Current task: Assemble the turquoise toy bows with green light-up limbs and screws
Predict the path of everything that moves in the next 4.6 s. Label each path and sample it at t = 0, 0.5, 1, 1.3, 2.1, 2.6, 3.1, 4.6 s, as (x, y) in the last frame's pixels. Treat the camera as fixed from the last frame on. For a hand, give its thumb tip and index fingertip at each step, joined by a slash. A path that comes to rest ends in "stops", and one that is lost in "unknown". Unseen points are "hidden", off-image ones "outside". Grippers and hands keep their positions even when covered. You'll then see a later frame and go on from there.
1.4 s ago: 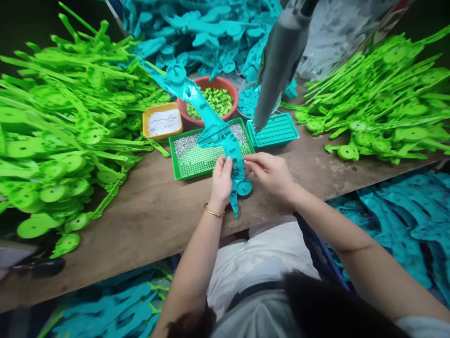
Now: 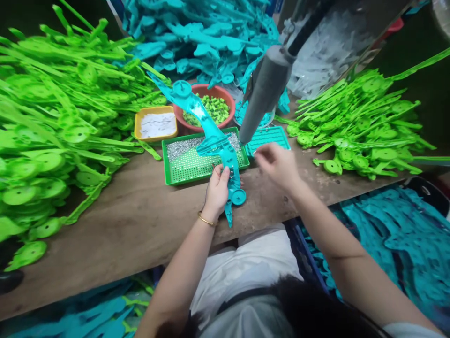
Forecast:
turquoise toy bow body: (214, 141) (213, 140) (207, 140) (201, 154) (175, 222) (194, 237) stops
thin wire harness with LEDs: hidden hidden hidden hidden (147, 276) (201, 240) (184, 265) (190, 216)
left hand: (230, 166)/(229, 168) (234, 167)/(229, 167) (224, 165)/(225, 171) (222, 180)/(226, 183) (193, 250)/(191, 229) (220, 242)/(225, 229) (148, 254)/(164, 247) (177, 213)/(189, 207)
right hand: (252, 153)/(251, 153) (267, 127)/(267, 130) (269, 168)/(264, 164) (230, 188)/(223, 188) (225, 230)/(215, 218) (214, 227)/(211, 222) (218, 252)/(214, 249) (218, 208)/(212, 199)

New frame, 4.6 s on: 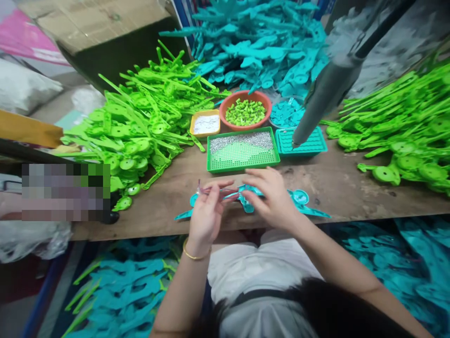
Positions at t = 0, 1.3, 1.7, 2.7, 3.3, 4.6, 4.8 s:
thin wire harness with LEDs: (226, 191) hidden (285, 182) (282, 180) (283, 181) (287, 186) (286, 183)
left hand: (218, 185)/(226, 183) (259, 217)/(249, 195) (246, 218)/(239, 204) (243, 214)/(240, 207) (244, 213)/(241, 206) (245, 214)/(241, 209) (245, 214)/(242, 210)

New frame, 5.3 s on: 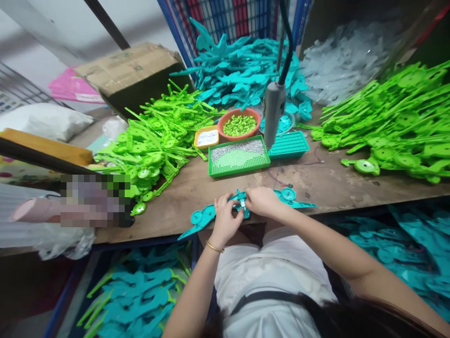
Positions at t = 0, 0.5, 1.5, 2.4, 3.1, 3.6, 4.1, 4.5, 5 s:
turquoise toy bow body: (240, 202) (243, 200) (247, 194) (245, 194) (245, 195) (245, 196) (245, 195) (244, 193) (245, 198)
thin wire harness with LEDs: (274, 178) (270, 176) (270, 174) (263, 177) (256, 185) (254, 187) (252, 189) (251, 188) (246, 193)
left hand: (240, 209)/(240, 206) (241, 205)/(239, 206) (245, 202)/(238, 198) (246, 200)/(241, 198) (249, 201)/(245, 194) (248, 204)/(242, 202) (249, 198)/(245, 196) (247, 196)/(245, 197) (240, 201)/(241, 200)
right hand: (249, 198)/(249, 197) (251, 196)/(253, 198) (258, 194)/(261, 198) (254, 193)/(251, 192) (252, 194)/(254, 199) (253, 195)/(255, 199) (252, 195)/(254, 199) (252, 194)/(253, 197) (248, 196)/(251, 201)

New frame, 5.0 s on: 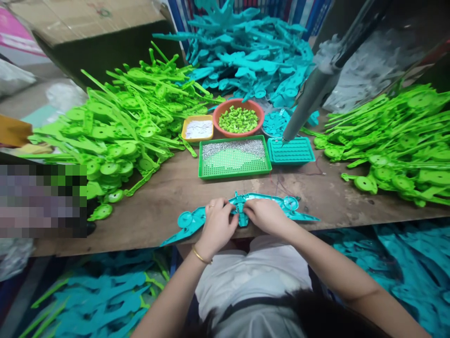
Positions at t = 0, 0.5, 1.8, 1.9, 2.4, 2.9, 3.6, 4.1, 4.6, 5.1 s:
turquoise toy bow body: (240, 207) (239, 207) (254, 199) (252, 198) (269, 194) stops
thin wire harness with LEDs: (243, 204) (240, 204) (249, 196) (247, 196) (259, 190) (258, 194) (245, 194) (245, 196) stops
green bow limb with disc end: hidden hidden hidden hidden hidden hidden hidden outside (98, 160) (150, 178)
green bow limb with disc end: hidden hidden hidden hidden hidden hidden hidden hidden (156, 216) (116, 216)
left hand: (236, 213)/(236, 212) (229, 208)/(229, 211) (154, 204)/(149, 206) (157, 207)/(153, 208) (187, 209)/(180, 211) (146, 220)/(141, 222) (107, 166)/(113, 155) outside unknown
right hand: (245, 208)/(247, 213) (245, 213)/(246, 211) (286, 211)/(285, 194) (289, 208)/(288, 195) (285, 184)/(281, 183) (273, 188)/(267, 182) (245, 185)/(242, 188) (243, 195)/(241, 196) (242, 200)/(241, 201) (241, 200)/(240, 201)

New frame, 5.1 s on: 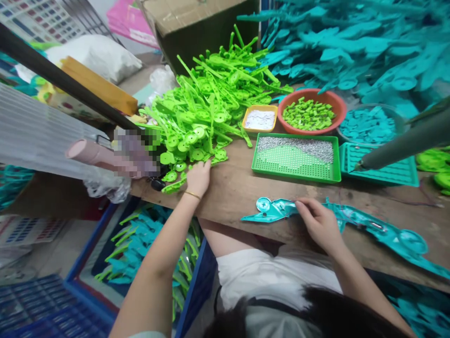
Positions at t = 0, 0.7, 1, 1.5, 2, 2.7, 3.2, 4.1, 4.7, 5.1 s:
thin wire harness with LEDs: (296, 202) (309, 204) (307, 204) (307, 201) (254, 199) (248, 198) (249, 203) (254, 205) (255, 204) (256, 202)
green bow limb with disc end: (210, 159) (261, 197) (257, 197) (255, 200) (246, 198) (245, 201) (245, 201) (248, 201) (249, 201) (254, 206)
green bow limb with disc end: (181, 183) (205, 165) stops
left hand: (210, 171)/(212, 167) (273, 211)/(269, 192) (281, 212)/(280, 200) (274, 218)/(274, 204) (246, 204)/(246, 201) (234, 195)/(236, 196) (236, 194)/(236, 198) (237, 194)/(239, 195) (237, 201)/(243, 193) (245, 202)/(252, 201)
right hand: (297, 205)/(293, 205) (308, 205)/(303, 205) (307, 204)/(302, 205) (309, 201)/(304, 203) (254, 199)/(253, 202) (251, 203)/(249, 201) (251, 207)/(253, 209) (256, 208)/(254, 207) (259, 205)/(253, 206) (261, 200)/(259, 202)

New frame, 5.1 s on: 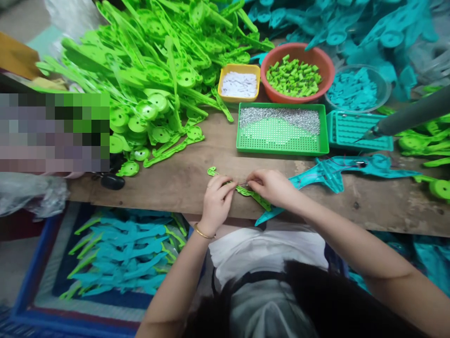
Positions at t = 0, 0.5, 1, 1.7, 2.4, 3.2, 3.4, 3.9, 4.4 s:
thin wire harness with LEDs: (245, 185) (245, 189) (245, 190) (243, 186) (245, 187) (259, 192) (261, 192) (267, 189) (283, 185)
left hand: (233, 187)/(240, 185) (235, 187)/(241, 186) (239, 185)/(241, 185) (238, 185)/(241, 186) (239, 186)/(241, 186) (248, 203)/(258, 196) (247, 204)/(258, 197) (249, 204)/(259, 198) (253, 203)/(259, 198)
right hand: (250, 182)/(247, 185) (249, 190)/(250, 192) (249, 189)/(251, 191) (249, 186)/(249, 188) (246, 195)/(248, 192) (263, 204)/(261, 203) (266, 197)/(267, 199) (273, 188)/(274, 191) (287, 187)/(286, 191)

